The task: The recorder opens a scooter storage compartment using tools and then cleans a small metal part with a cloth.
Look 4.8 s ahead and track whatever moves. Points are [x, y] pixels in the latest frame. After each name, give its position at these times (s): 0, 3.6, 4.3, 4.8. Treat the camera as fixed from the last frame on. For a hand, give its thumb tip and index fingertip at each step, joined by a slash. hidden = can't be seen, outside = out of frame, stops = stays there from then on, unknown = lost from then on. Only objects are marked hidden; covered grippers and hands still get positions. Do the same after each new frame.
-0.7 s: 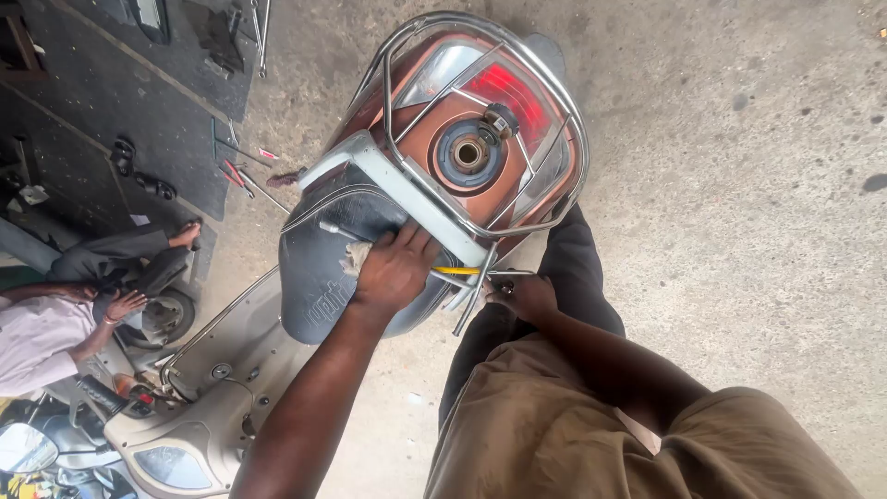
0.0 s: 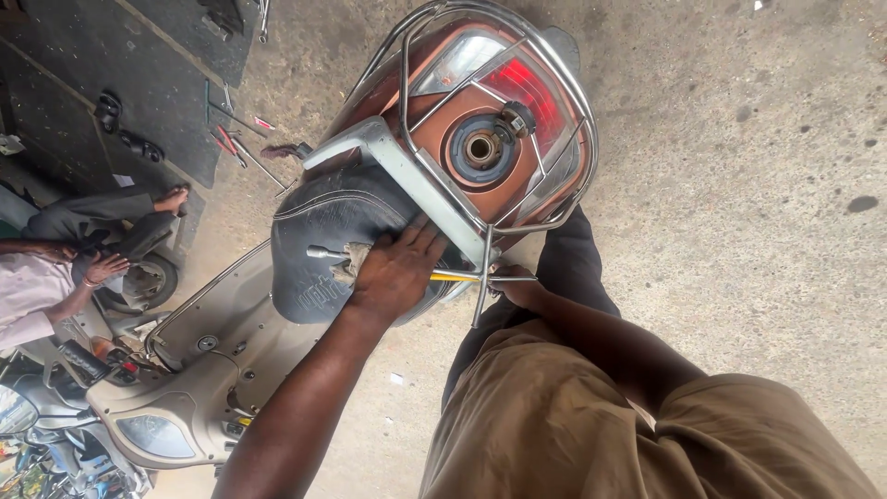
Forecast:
black scooter seat: [337, 243] hidden hidden [191, 412]
metal T-handle socket wrench: [423, 269] hidden hidden outside
yellow screwdriver with green handle: [439, 277] hidden hidden outside
right hand: [487, 284]/[489, 280] [480, 293]/[487, 276] [486, 277]/[494, 261] [490, 277]/[508, 259]

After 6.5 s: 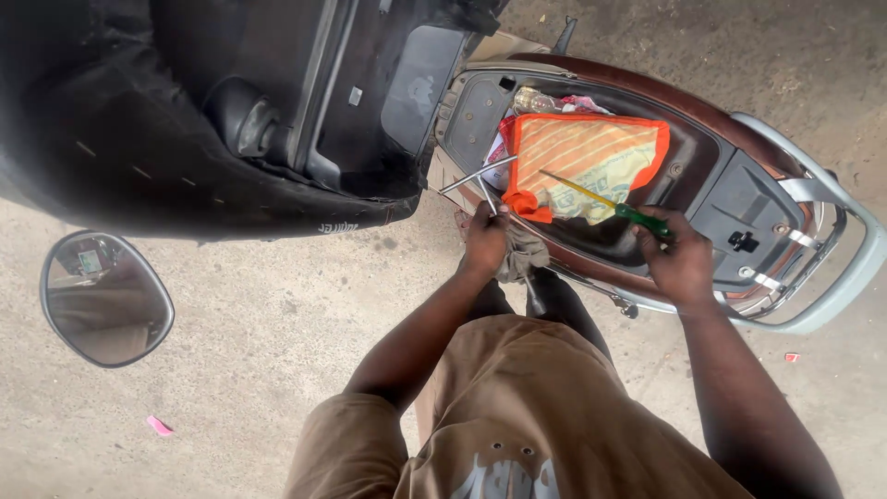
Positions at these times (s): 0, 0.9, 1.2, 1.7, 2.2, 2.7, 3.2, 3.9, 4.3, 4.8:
metal T-handle socket wrench: [485, 191] [469, 241] [470, 222] [472, 168] stops
yellow screwdriver with green handle: [610, 204] [534, 91] [535, 91] [494, 102] [489, 101] [486, 94] [490, 91] [480, 99] [497, 92] [515, 92]
grey cloth rag: [521, 252] [474, 275] [482, 255] hidden hidden hidden hidden hidden hidden hidden
left hand: [506, 206]/[503, 212] [474, 229]/[474, 241] [475, 209]/[475, 219] [458, 165]/[450, 166] [461, 165]/[450, 166] [471, 170]/[449, 165] [465, 169]/[448, 165] stops
right hand: [632, 231]/[642, 210] [561, 89]/[566, 79] [565, 86]/[570, 77] [504, 95]/[507, 82] [518, 70]/[524, 90] [508, 54]/[522, 76] [521, 55]/[529, 76] [512, 70]/[520, 90] [551, 52]/[527, 77] [582, 38]/[557, 69]

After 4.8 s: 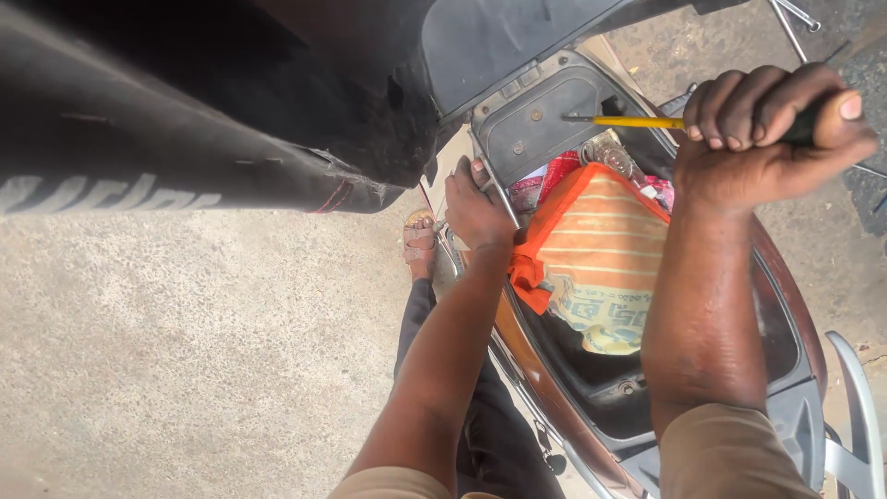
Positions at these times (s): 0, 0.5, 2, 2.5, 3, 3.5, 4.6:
yellow screwdriver with green handle: [665, 123] [631, 119] [575, 97] [626, 88] [607, 156] [581, 152] [661, 179]
right hand: [881, 114]/[766, 134] [817, 109]/[716, 129] [680, 68]/[642, 124] [831, 55]/[715, 76] [786, 138]/[704, 170] [623, 143]/[604, 171] [850, 163]/[745, 189]

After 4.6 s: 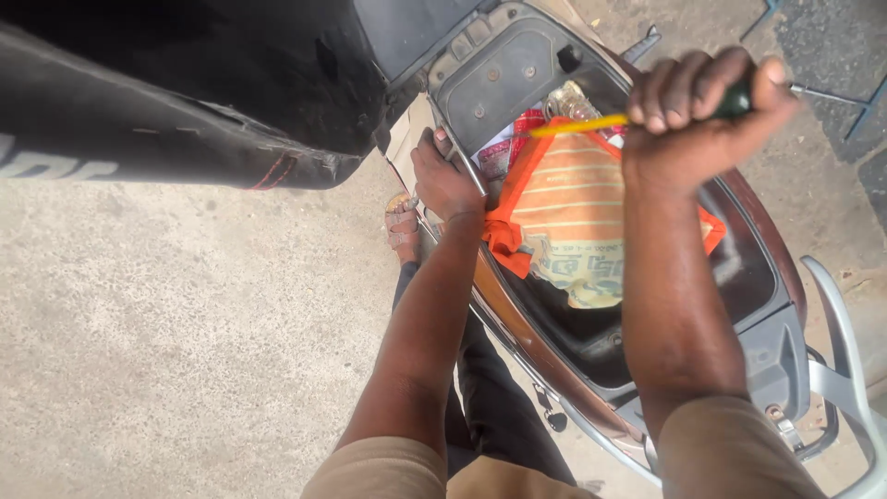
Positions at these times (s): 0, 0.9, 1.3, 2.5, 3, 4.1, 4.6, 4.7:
metal T-handle socket wrench: [460, 152] outside [804, 494] [841, 417] [863, 416] [865, 361] [734, 482] [714, 456]
yellow screwdriver with green handle: [617, 121] [652, 173] stops
grey cloth rag: hidden [528, 407] [675, 374] [611, 221] stops
left hand: [444, 135]/[429, 130] [662, 470]/[648, 465] [803, 444]/[821, 425] [806, 393]/[829, 335] outside outside [672, 458]/[726, 451] [653, 433]/[702, 427]
right hand: [795, 77]/[699, 119] outside outside [876, 461]/[886, 455] [844, 425]/[829, 403] [836, 398]/[829, 384] outside outside

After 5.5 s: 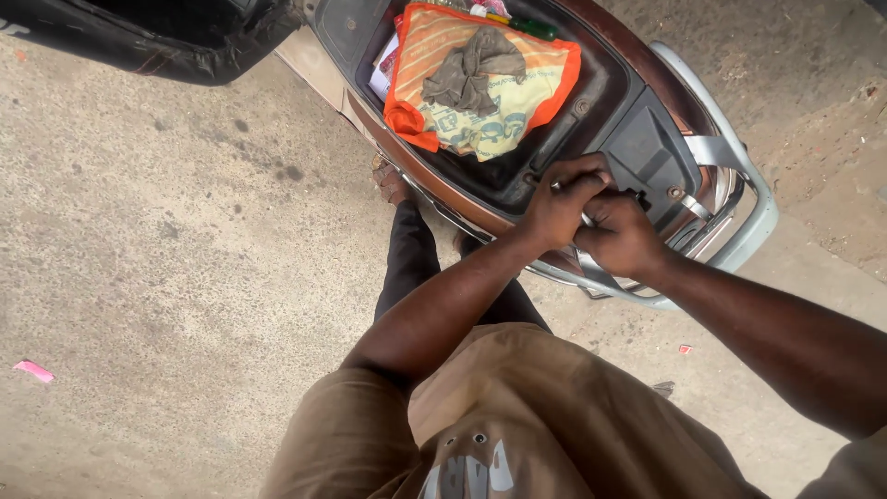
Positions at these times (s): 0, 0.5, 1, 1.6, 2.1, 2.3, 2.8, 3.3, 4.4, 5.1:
metal T-handle socket wrench: [575, 208] [583, 198] [430, 148] [415, 96] [413, 75] [399, 91] [379, 31] [377, 76] [369, 76] outside
orange and cream cloth bag: [475, 86] [475, 86] [446, 66] [427, 57] [427, 57] [427, 57] [458, 98] [477, 84] stops
left hand: [602, 186]/[598, 190] [607, 208]/[607, 190] [403, 121]/[372, 91] [401, 91]/[399, 76] [394, 79]/[399, 79] [385, 86]/[389, 75] [383, 89]/[382, 72] [371, 104]/[381, 71] [366, 38]/[381, 50] [407, 34]/[389, 8]
right hand: [577, 232]/[582, 230] [579, 226]/[584, 227] [429, 177]/[422, 180] [398, 109]/[388, 113] [410, 99]/[399, 99] [399, 109]/[392, 110] [397, 36]/[388, 34] [376, 88]/[366, 84] [362, 83]/[359, 75] [493, 6]/[483, 7]

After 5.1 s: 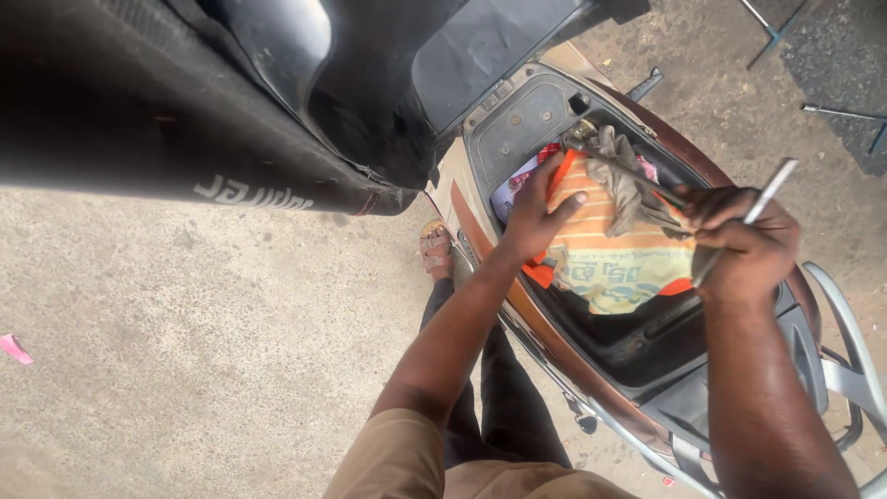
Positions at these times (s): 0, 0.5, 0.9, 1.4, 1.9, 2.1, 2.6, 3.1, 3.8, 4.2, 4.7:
black scooter seat: [263, 90] [263, 90] [263, 90] [263, 90] [263, 90] [263, 90] [263, 90] [263, 90] [263, 90] [344, 2] [358, 28]
metal T-handle socket wrench: [700, 215] [691, 159] [635, 136] [641, 139] [617, 135] [609, 143] [616, 110] [552, 388] [312, 349] [320, 240] [347, 284]
yellow screwdriver with green handle: [663, 197] [663, 197] [663, 197] [663, 197] [663, 197] [663, 197] [663, 197] [663, 197] [658, 195] [685, 208] outside
grey cloth rag: [624, 177] [640, 321] [580, 289] [548, 273] [599, 166] [591, 170] [602, 160] [581, 492] [349, 384] [382, 297] [317, 259]
left hand: [585, 198]/[558, 155] [649, 330]/[652, 289] [578, 299]/[578, 273] [550, 284]/[552, 258] [655, 100]/[648, 121] [635, 114]/[627, 122] [648, 97]/[627, 87] outside/[575, 389] [347, 337]/[241, 264] [404, 208]/[273, 129] [366, 156]/[275, 90]
right hand: [721, 231]/[712, 230] [671, 190]/[671, 182] [621, 163]/[613, 159] [647, 164]/[637, 158] [605, 157]/[604, 136] [595, 159]/[589, 140] [613, 144]/[609, 120] [561, 445]/[561, 431] [679, 220]/[684, 205] [725, 240]/[725, 227] outside

